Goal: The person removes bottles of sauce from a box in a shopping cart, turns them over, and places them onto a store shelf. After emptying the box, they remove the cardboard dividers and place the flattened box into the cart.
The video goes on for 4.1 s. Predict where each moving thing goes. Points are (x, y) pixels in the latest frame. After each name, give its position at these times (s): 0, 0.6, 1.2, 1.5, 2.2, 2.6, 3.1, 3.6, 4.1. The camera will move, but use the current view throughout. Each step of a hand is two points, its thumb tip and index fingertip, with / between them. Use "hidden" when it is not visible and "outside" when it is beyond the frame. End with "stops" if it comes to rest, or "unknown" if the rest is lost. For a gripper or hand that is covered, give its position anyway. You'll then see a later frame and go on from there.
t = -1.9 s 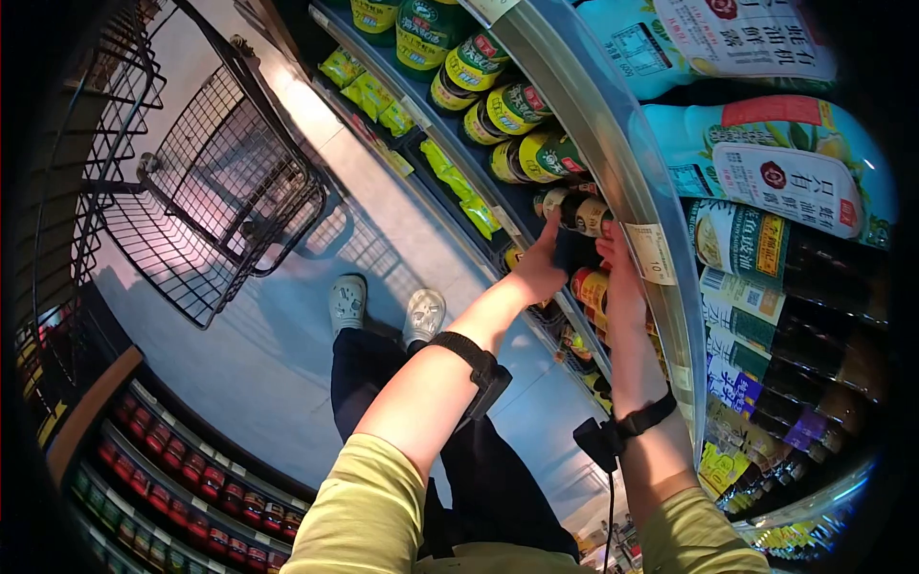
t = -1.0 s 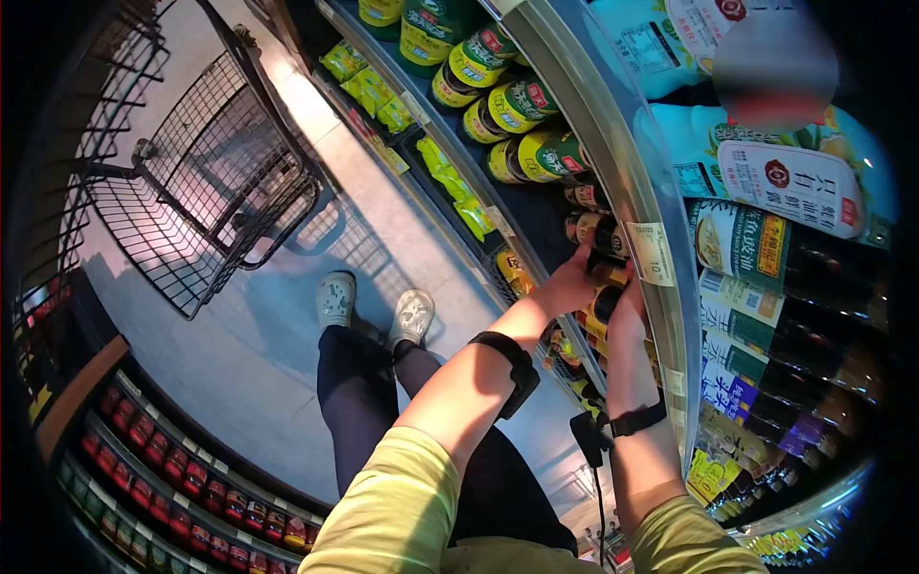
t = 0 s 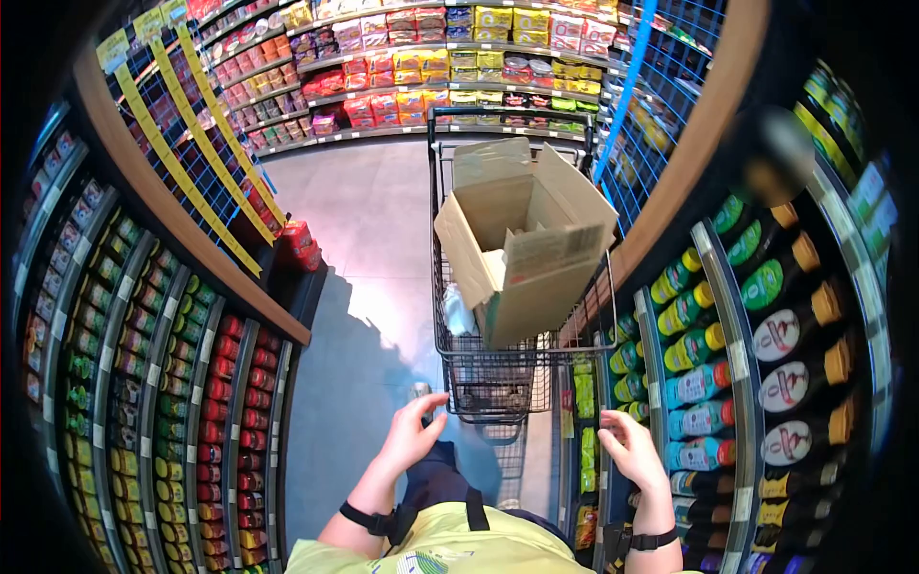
dark sauce bottle with green and cream label: hidden (458, 142) hidden hidden (502, 139) (541, 480) outside (586, 549) (625, 504)
left hand: (445, 417)/(446, 398) (463, 214)/(469, 208) (460, 221)/(468, 215) (460, 220)/(469, 212) (452, 128)/(498, 165) (418, 458)/(500, 459) outside (557, 536)/(587, 522) (603, 514)/(618, 492)
right hand: (602, 435)/(607, 415) (481, 138)/(489, 134) (511, 255)/(522, 252) (516, 251)/(524, 257) (586, 107)/(584, 106) (658, 500)/(667, 477) outside (608, 558)/(609, 555) (626, 512)/(636, 512)

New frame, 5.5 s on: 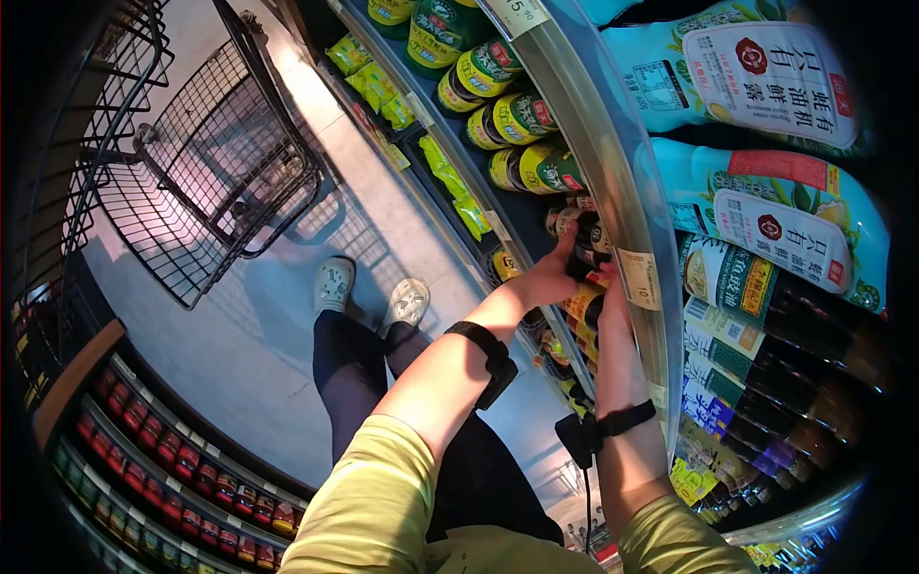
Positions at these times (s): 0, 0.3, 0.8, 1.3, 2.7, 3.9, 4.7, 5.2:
dark sauce bottle with green and cream label: hidden hidden hidden hidden hidden hidden outside (543, 498)
left hand: (582, 289)/(575, 224) (588, 289)/(580, 222) (592, 283)/(583, 216) (406, 408)/(402, 365) unknown
right hand: (618, 262)/(618, 254) (621, 269)/(622, 253) (617, 264)/(620, 256) (476, 385)/(477, 349) unknown

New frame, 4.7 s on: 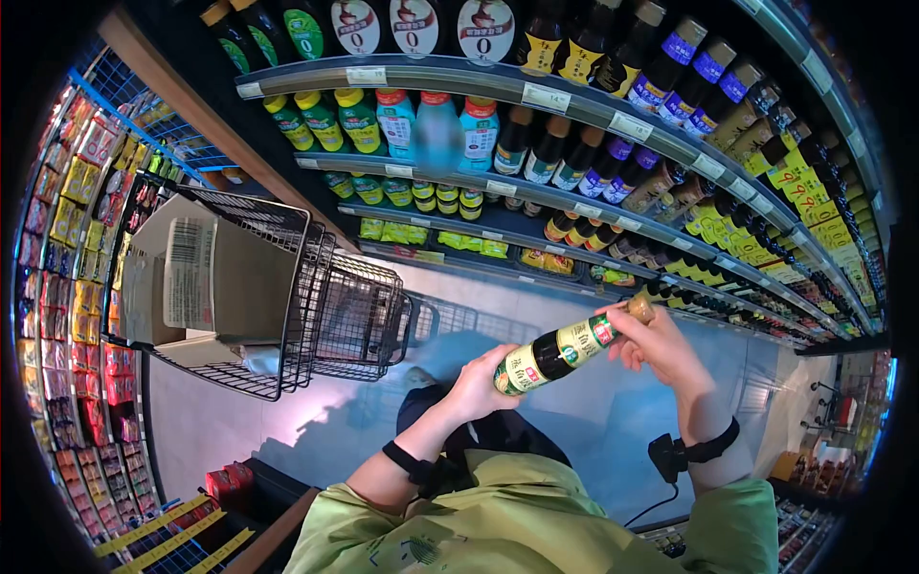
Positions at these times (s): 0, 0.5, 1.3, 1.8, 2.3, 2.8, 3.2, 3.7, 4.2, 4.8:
dark sauce bottle with green and cream label: (560, 350) (527, 263) (520, 213) (524, 207) (542, 204) (518, 205) hidden hidden hidden hidden
left hand: (522, 395)/(520, 349) (512, 292)/(505, 255) (530, 239)/(512, 219) (536, 225)/(517, 215) (551, 220)/(528, 209) (535, 234)/(516, 218) (479, 332)/(461, 314) (285, 418)/(269, 409) (159, 350)/(151, 340) (182, 363)/(171, 350)
right hand: (612, 313)/(604, 321) (539, 253)/(543, 249) (524, 208)/(530, 206) (534, 197)/(536, 201) (566, 189)/(565, 188) (535, 212)/(538, 207) (472, 264)/(468, 261) (376, 238)/(371, 234) (123, 312)/(120, 301) (176, 320)/(185, 318)

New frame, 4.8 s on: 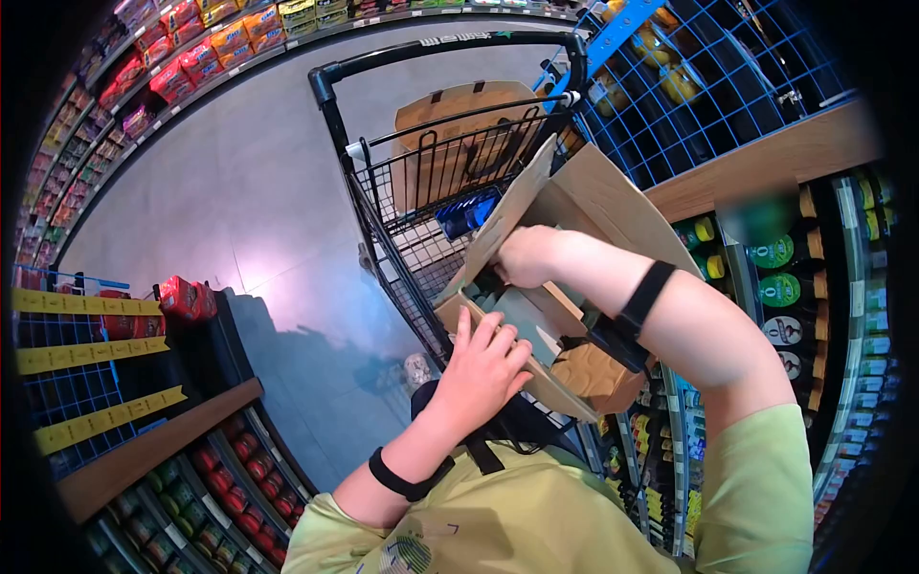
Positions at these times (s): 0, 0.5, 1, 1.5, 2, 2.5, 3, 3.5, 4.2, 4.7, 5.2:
dark sauce bottle with green and cream label: hidden hidden hidden hidden hidden (667, 233) (780, 401) (743, 521) (698, 504) (655, 462) (650, 408)
open cardboard box: (567, 287) (569, 290) (565, 291) (568, 270) (559, 281) (544, 268) stops
left hand: (525, 377)/(527, 347) (512, 373)/(520, 349) (509, 374)/(518, 349) (513, 296)/(536, 259) (513, 228)/(525, 216) (596, 304)/(602, 193) (697, 467)/(720, 389) (712, 546)/(709, 521) (665, 528)/(672, 504) (624, 465)/(641, 447) (637, 425)/(637, 397)
right hand: (505, 272)/(498, 268) (538, 336)/(529, 331) (492, 312)/(490, 306) (506, 312)/(500, 306) (503, 305)/(489, 292) (748, 208)/(725, 183) (863, 361)/(835, 341) (800, 480)/(788, 487) (730, 493)/(723, 490) (679, 466)/(675, 459) (651, 418)/(658, 411)

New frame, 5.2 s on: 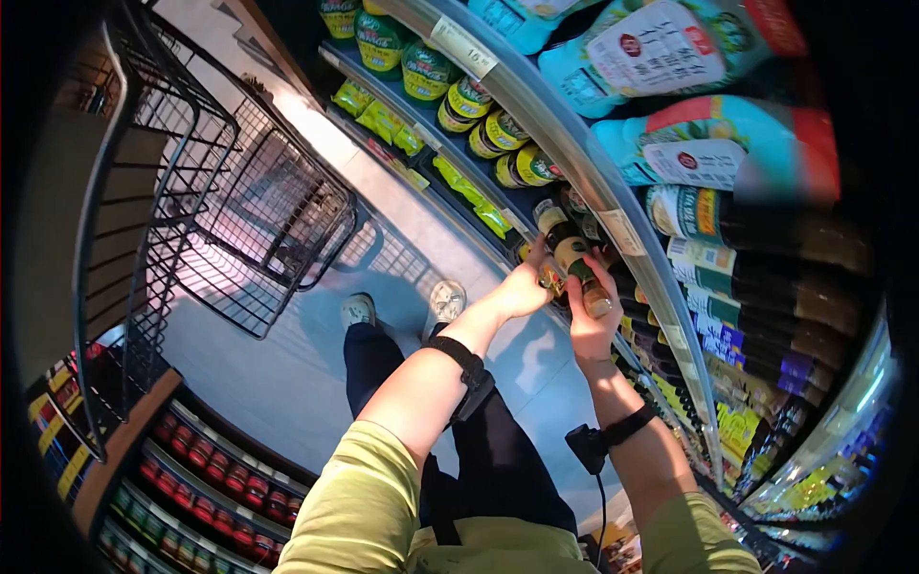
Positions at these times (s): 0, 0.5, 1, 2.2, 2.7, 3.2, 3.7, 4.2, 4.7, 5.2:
dark sauce bottle with green and cream label: (569, 253) (561, 205) (565, 193) hidden hidden hidden hidden hidden hidden hidden
open cardboard box: (86, 215) (86, 215) (86, 215) (86, 215) (86, 215) (71, 158) (44, 185) hidden hidden hidden
left hand: (552, 295)/(541, 230) (549, 269)/(540, 208) (563, 251)/(544, 193) unknown
right hand: (571, 280)/(586, 258) (586, 209)/(583, 219) (583, 203)/(588, 197) unknown

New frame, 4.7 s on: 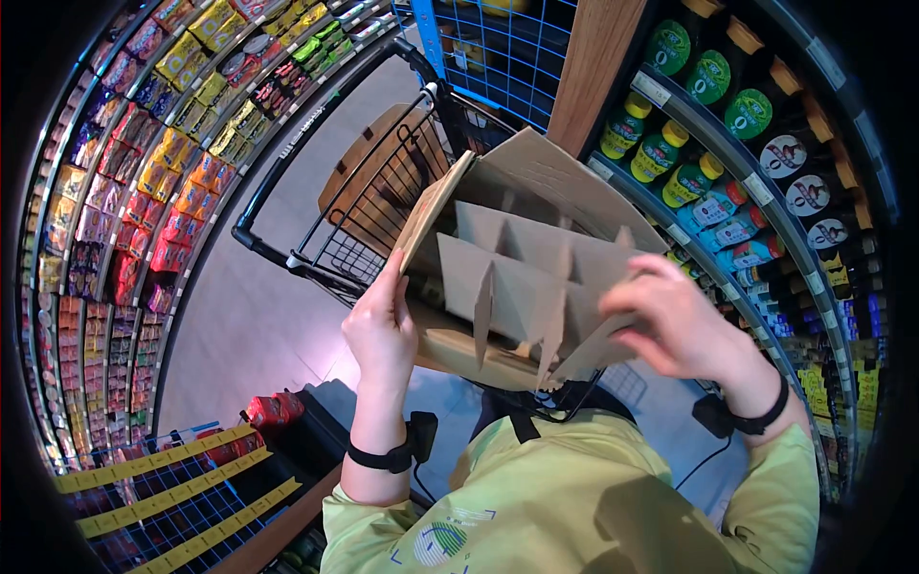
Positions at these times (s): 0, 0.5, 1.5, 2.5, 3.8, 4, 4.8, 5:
dark sauce bottle with green and cream label: (474, 239) (474, 239) (474, 239) hidden (644, 296) (694, 350) (753, 445) (743, 434)
open cardboard box: (517, 261) (512, 271) (513, 282) (522, 292) (477, 270) stops
cardboard divider grid: (531, 291) (619, 265) (606, 205) (653, 253) stops
left hand: (402, 284)/(401, 251) (392, 280)/(390, 252) (378, 305)/(376, 279) (434, 323)/(444, 283) (586, 408)/(605, 295) (636, 471)/(662, 367) (730, 476)/(748, 438) (719, 460)/(734, 426)
right hand: (625, 352)/(606, 328) (688, 293)/(695, 270) (643, 234)/(647, 219) (444, 237)/(444, 218) (768, 228)/(752, 224) (818, 294)/(804, 301) (799, 434)/(788, 431) (788, 424)/(776, 422)

